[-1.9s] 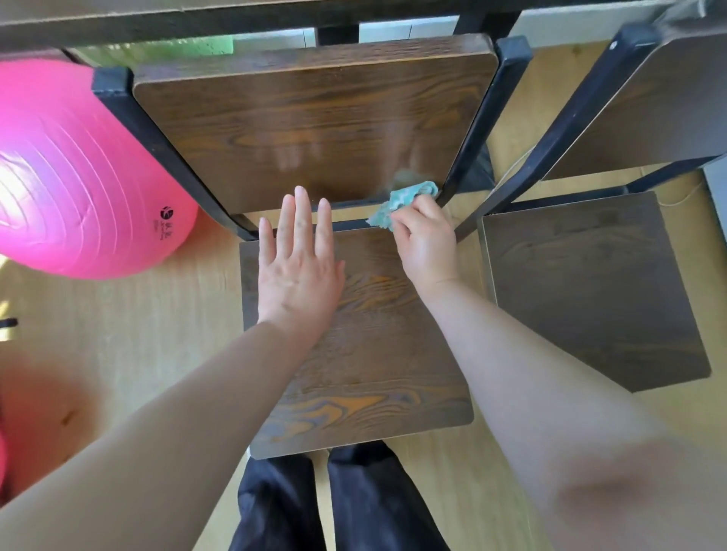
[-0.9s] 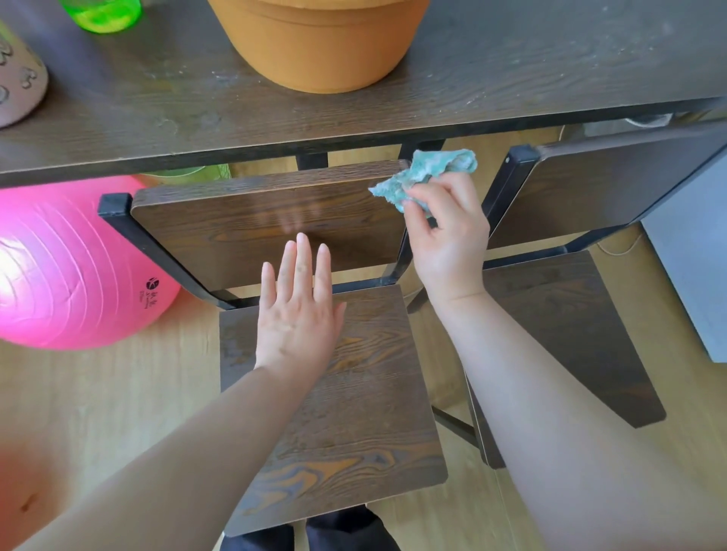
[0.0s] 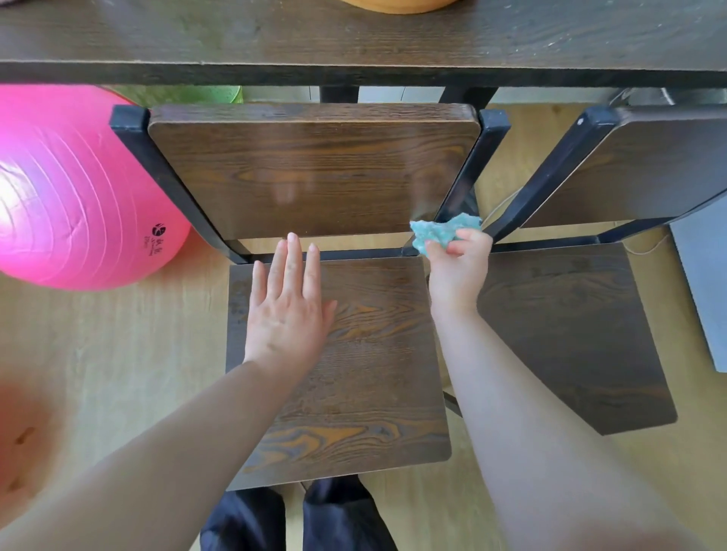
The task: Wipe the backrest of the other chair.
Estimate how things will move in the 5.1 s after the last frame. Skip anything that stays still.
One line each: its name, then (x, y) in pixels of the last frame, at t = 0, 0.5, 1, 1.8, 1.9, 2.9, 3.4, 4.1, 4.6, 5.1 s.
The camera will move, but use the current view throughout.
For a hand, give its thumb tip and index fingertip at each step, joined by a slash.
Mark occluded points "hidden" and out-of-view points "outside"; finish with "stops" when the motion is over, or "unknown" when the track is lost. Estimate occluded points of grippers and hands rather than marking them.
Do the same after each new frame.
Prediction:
crumpled light teal cloth: (443, 232) (382, 229) (276, 242) (333, 332) (350, 332) (369, 291) (339, 261) (207, 318) (216, 445) (347, 299)
left hand: (331, 296)/(305, 243) (278, 297)/(242, 244) (199, 302)/(158, 250) (203, 334)/(173, 283) (215, 336)/(188, 285) (251, 343)/(229, 295) (226, 317)/(202, 275) (172, 346)/(152, 302) (195, 352)/(189, 310) (237, 336)/(227, 293)
right hand: (434, 241)/(455, 232) (372, 239)/(376, 232) (273, 253)/(271, 248) (345, 336)/(342, 317) (362, 341)/(360, 322) (374, 294)/(379, 279) (349, 267)/(352, 266) (215, 321)/(214, 315) (238, 463)/(220, 443) (364, 307)/(354, 297)

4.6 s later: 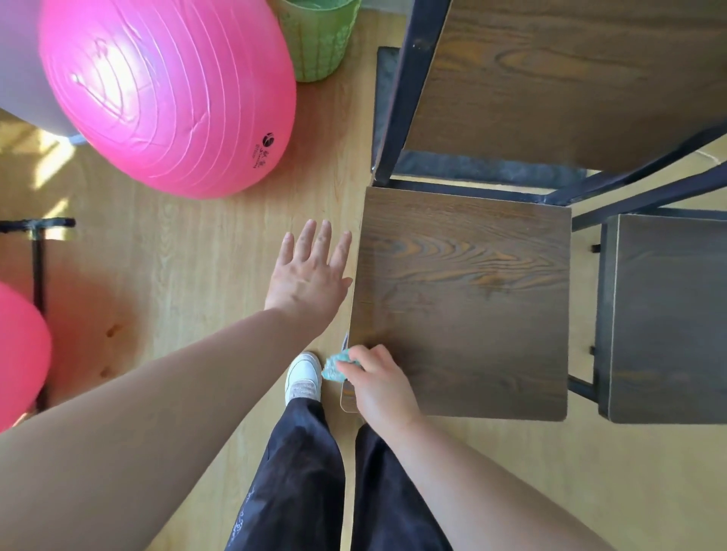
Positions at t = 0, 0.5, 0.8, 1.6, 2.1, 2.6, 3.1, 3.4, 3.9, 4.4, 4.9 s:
crumpled light teal cloth: (337, 366) (497, 241) (505, 187) (493, 194) (463, 192) (391, 184) (396, 226) (391, 281) (376, 368) (541, 243) (545, 216)
left hand: (347, 270)/(344, 224) (394, 260)/(388, 212) (426, 268)/(421, 224) (459, 253)/(453, 211) (450, 254)/(441, 213) (405, 258)/(390, 218) (375, 267)/(361, 226) (367, 289)/(356, 248) (372, 340)/(365, 298) (430, 280)/(419, 239) (452, 266)/(443, 228)
right hand: (357, 386)/(343, 365) (516, 252)/(505, 240) (537, 182)/(512, 177) (502, 195)/(495, 193) (474, 185)/(466, 183) (399, 181)/(394, 191) (405, 228)/(401, 226) (399, 286)/(396, 280) (383, 370)/(387, 371) (551, 243)/(546, 239) (552, 223)/(552, 215)

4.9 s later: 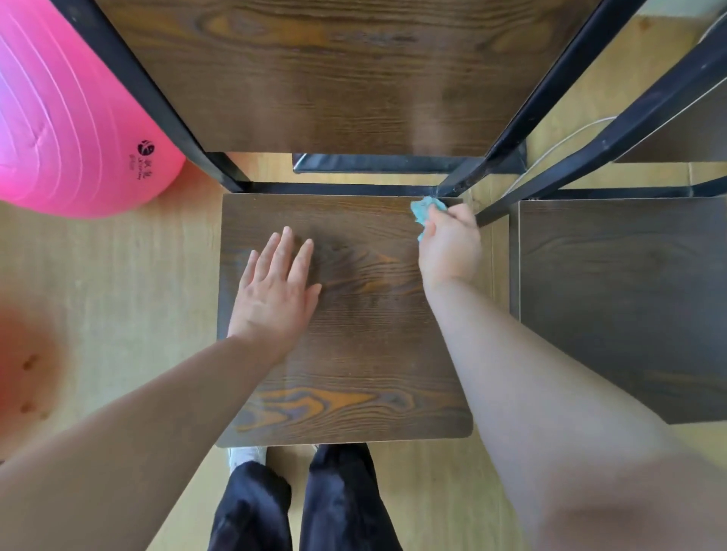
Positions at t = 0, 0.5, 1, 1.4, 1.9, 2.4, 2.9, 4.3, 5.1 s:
crumpled light teal cloth: (428, 211) (325, 319) (270, 414) (382, 328) (442, 291) (377, 343) (255, 404) (158, 523) hidden
left hand: (313, 278)/(302, 236) (283, 335)/(275, 291) (243, 354)/(236, 308) (287, 323)/(281, 277) (361, 320)/(366, 275) (277, 369)/(281, 323) (165, 416)/(161, 369) unknown
right hand: (434, 219)/(438, 209) (339, 334)/(331, 319) (288, 427)/(277, 410) (393, 334)/(389, 318) (452, 298)/(452, 296) (386, 355)/(385, 339) (265, 416)/(261, 405) outside/(245, 491) unknown

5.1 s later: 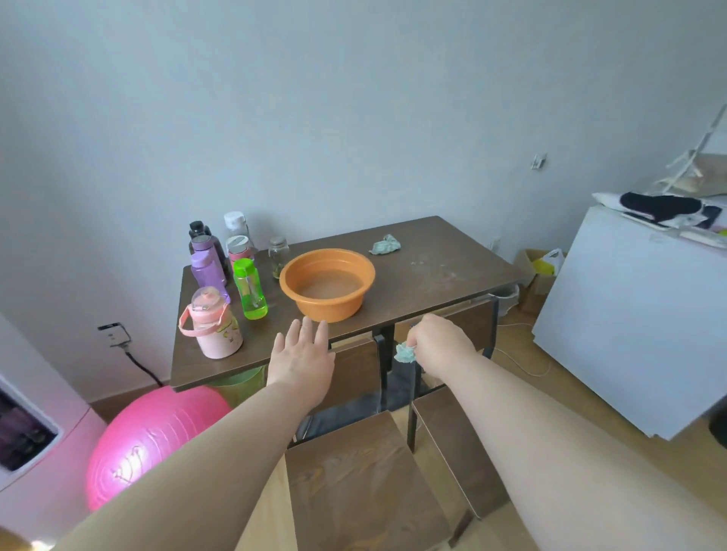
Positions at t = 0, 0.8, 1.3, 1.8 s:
crumpled light teal cloth: (406, 353) (552, 307) (515, 282) (475, 267)
left hand: (330, 345)/(321, 314) (493, 306)/(474, 280) (468, 284)/(452, 265) (439, 267)/(427, 247)
right hand: (414, 362)/(419, 335) (567, 310)/(554, 299) (527, 279)/(521, 271) (484, 266)/(481, 261)

